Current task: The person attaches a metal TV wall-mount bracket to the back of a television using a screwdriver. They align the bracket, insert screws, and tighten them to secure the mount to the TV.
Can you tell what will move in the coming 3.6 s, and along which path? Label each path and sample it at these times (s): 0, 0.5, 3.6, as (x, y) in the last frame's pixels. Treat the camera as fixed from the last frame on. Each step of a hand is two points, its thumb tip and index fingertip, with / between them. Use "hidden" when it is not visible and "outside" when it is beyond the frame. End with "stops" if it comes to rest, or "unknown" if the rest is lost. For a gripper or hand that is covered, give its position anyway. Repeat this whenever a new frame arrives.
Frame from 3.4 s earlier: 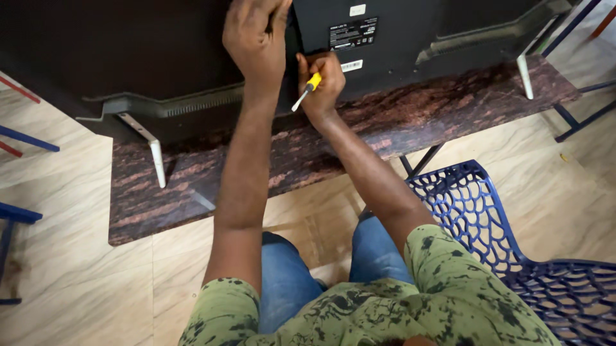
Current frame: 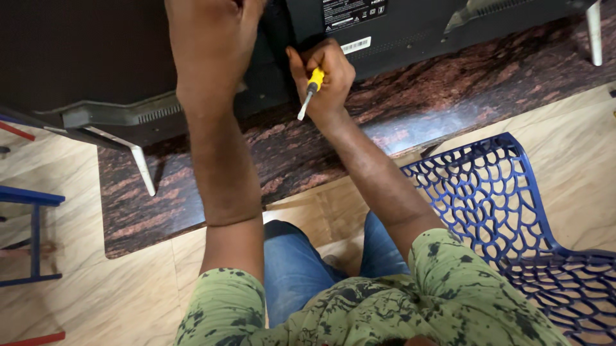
yellow-handled screwdriver: (312, 90) (310, 95) (297, 48)
right hand: (290, 49)/(314, 67) (291, 51)/(313, 69) (291, 49)/(303, 36)

